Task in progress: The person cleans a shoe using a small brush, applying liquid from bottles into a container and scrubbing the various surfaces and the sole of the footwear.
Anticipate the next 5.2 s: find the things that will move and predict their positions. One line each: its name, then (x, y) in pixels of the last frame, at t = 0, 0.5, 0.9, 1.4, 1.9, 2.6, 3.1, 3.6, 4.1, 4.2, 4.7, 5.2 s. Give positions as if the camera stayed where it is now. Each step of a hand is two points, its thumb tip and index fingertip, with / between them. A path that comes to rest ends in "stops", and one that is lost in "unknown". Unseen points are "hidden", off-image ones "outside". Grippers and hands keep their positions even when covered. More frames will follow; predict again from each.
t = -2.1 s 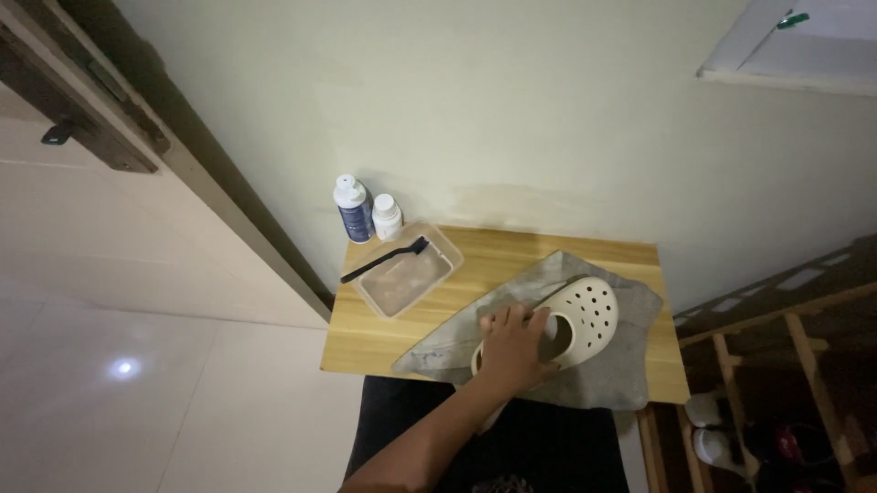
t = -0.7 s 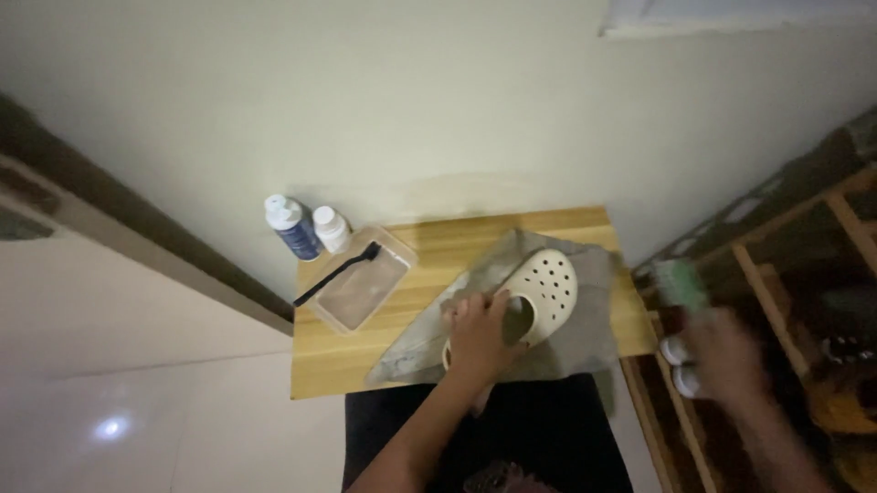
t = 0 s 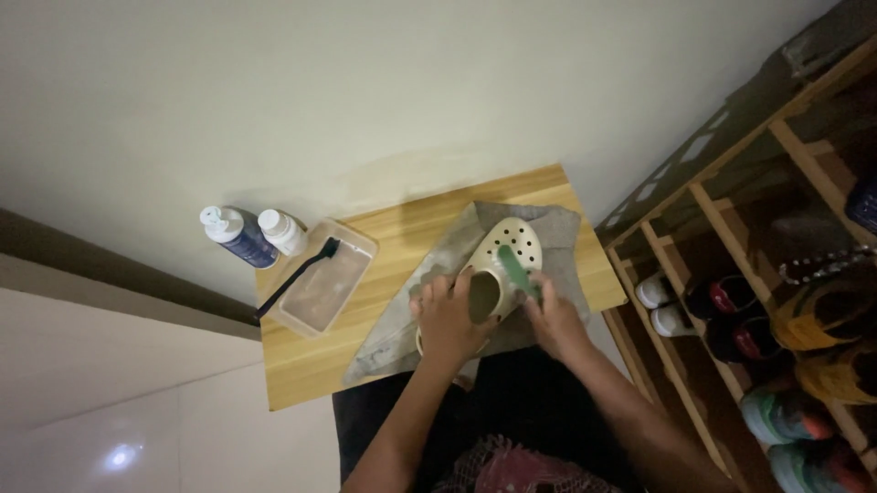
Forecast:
green scrub brush: (518, 274) (519, 274) (517, 273) (512, 281) (510, 282) (527, 267) (523, 254) (524, 249) (519, 270) (543, 255) (532, 269) (521, 285)
right hand: (524, 300)/(529, 283) (531, 306)/(524, 291) (526, 297)/(523, 285) (517, 304)/(513, 285) (520, 306)/(514, 290) (539, 291)/(532, 274) (532, 277)/(528, 265) (536, 277)/(538, 268) (531, 301)/(525, 280) (553, 281)/(549, 268) (542, 298)/(545, 302) (527, 310)/(522, 294)

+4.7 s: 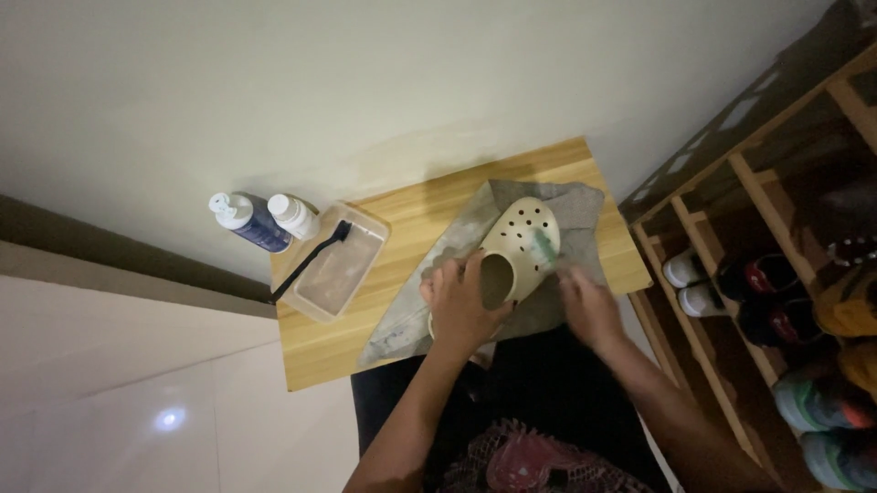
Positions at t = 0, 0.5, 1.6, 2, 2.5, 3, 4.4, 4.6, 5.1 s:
green scrub brush: (548, 253) (536, 271) (531, 264) (547, 247) (527, 255) (527, 266) (531, 251) (535, 247) (524, 257)
right hand: (557, 284)/(562, 287) (541, 298)/(536, 280) (546, 297)/(540, 290) (559, 271)/(555, 260) (543, 280)/(538, 269) (538, 289)/(530, 278) (541, 275)/(537, 257) (544, 268)/(539, 261) (540, 282)/(532, 269)

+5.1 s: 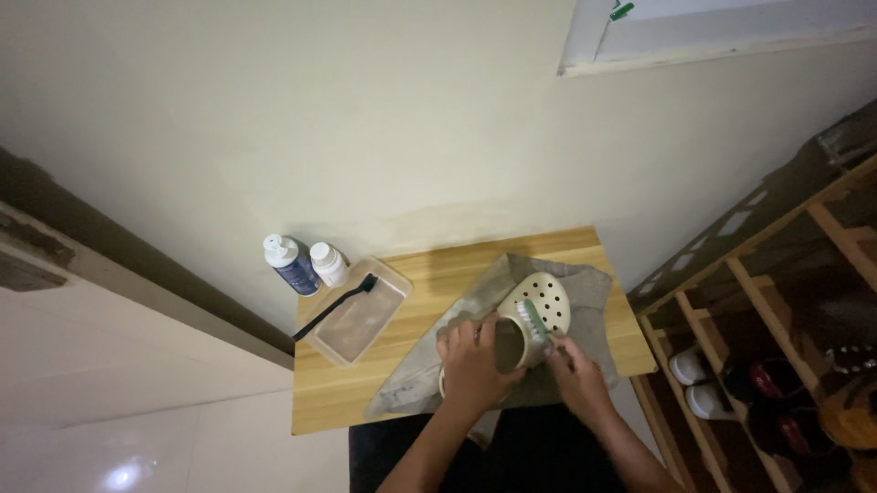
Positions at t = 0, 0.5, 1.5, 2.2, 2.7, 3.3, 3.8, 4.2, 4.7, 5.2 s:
green scrub brush: (537, 325) (540, 325) (557, 319) (556, 338) (571, 303) (430, 311) (363, 303) (370, 300) (378, 310) (370, 299)
left hand: (525, 371)/(494, 317) (523, 373)/(494, 317) (527, 370)/(494, 318) (531, 372)/(497, 312) (530, 375)/(503, 320) (443, 341)/(450, 344) (343, 325)/(354, 319) (347, 324)/(353, 322) (350, 328)/(363, 323) (342, 322)/(350, 324)
right hand: (551, 348)/(544, 337) (552, 349)/(544, 335) (568, 342)/(563, 332) (566, 372)/(564, 352) (577, 327)/(600, 316) (446, 368)/(453, 328) (589, 324)/(598, 315) (595, 319)/(602, 309) (592, 321)/(597, 312) (594, 321)/(593, 316)

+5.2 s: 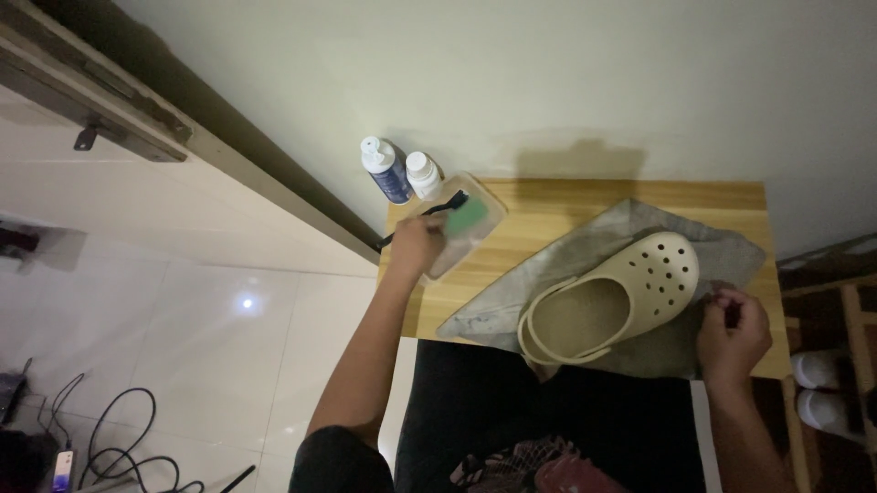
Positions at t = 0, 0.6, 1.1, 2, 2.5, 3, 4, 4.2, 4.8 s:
green scrub brush: (459, 220) (466, 227) (458, 220) (452, 216) (422, 246) (416, 250) (421, 247) (427, 252) (432, 234)
left hand: (427, 238)/(434, 242) (430, 239)/(453, 227) (429, 238)/(434, 241) (424, 243)/(438, 217) (397, 262)/(395, 252) (395, 261)/(386, 246) (395, 262)/(385, 242) (405, 263)/(394, 244) (408, 261)/(412, 244)
right hand: (721, 300)/(722, 293) (721, 301)/(716, 295) (720, 303)/(715, 295) (720, 300)/(716, 295) (721, 299)/(717, 294) (718, 300)/(716, 294) (719, 305)/(715, 296) (719, 302)/(717, 294) (726, 319)/(724, 313)

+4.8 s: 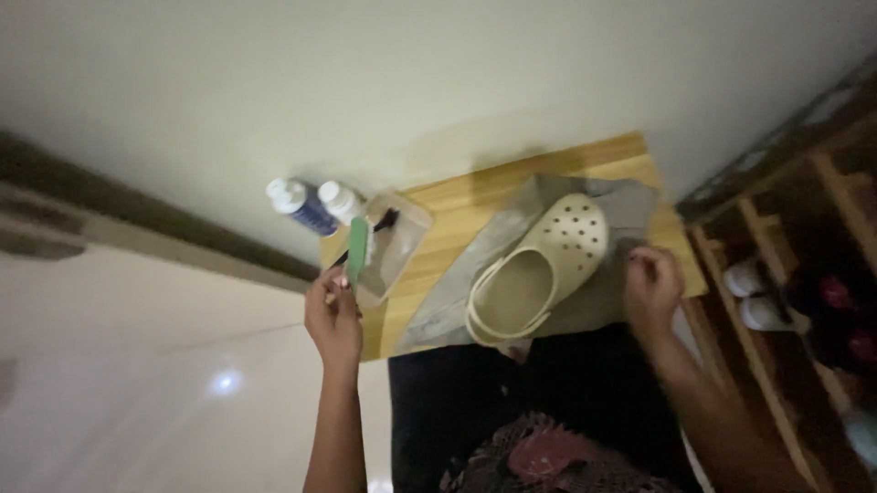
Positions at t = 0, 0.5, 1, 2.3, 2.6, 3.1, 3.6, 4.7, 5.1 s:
cream clog shoe: (540, 270) (540, 270) (538, 265) (537, 268) (536, 268) (535, 268) (538, 260) (525, 253) (523, 251)
green scrub brush: (356, 255) (588, 276) (595, 248) (584, 255) (579, 257) (577, 275) (600, 257) (578, 255) (583, 248)
left hand: (340, 287)/(339, 270) (583, 316)/(599, 318) (502, 325)/(510, 310) (519, 326)/(510, 326) (523, 330)/(509, 328) (520, 325)/(507, 328) (517, 318)/(492, 313) (501, 325)/(481, 293) (497, 321)/(478, 292)
right hand: (637, 258)/(634, 253) (583, 304)/(570, 317) (614, 275)/(609, 253) (591, 290)/(583, 267) (591, 295)/(587, 269) (590, 315)/(585, 291) (615, 295)/(611, 271) (599, 279)/(591, 273) (611, 278)/(596, 260)

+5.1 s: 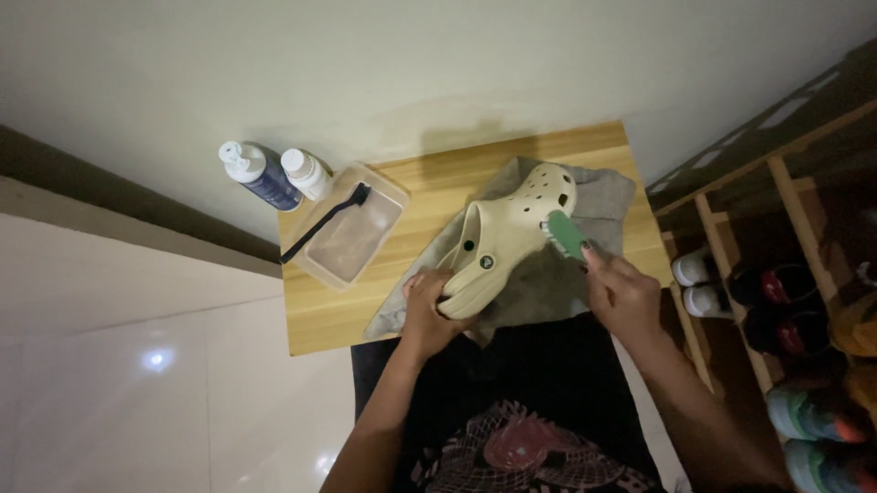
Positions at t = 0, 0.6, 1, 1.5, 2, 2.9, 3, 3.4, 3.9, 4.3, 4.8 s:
cream clog shoe: (504, 238) (496, 235) (494, 236) (507, 229) (519, 225) (501, 257) (501, 256) (498, 254) (491, 251) stops
green scrub brush: (570, 240) (538, 254) (495, 301) (514, 297) (536, 272) (569, 245) (586, 226) (563, 229) (575, 222) (583, 219) (585, 227)
left hand: (477, 311)/(458, 280) (472, 311)/(449, 293) (466, 307)/(447, 296) (498, 306)/(471, 282) (518, 300)/(489, 276) (455, 324)/(442, 314) (459, 325)/(445, 316) (453, 326)/(437, 313) (452, 323)/(434, 303) (440, 322)/(425, 302) (444, 315)/(428, 303)
right hand: (595, 271)/(583, 252) (547, 308)/(530, 296) (527, 319)/(506, 307) (540, 326)/(528, 312) (550, 312)/(552, 317) (586, 281)/(574, 256) (602, 259)/(593, 245) (584, 267)/(578, 241) (582, 258)/(584, 235) (594, 249)/(594, 232) (599, 262)/(596, 245)

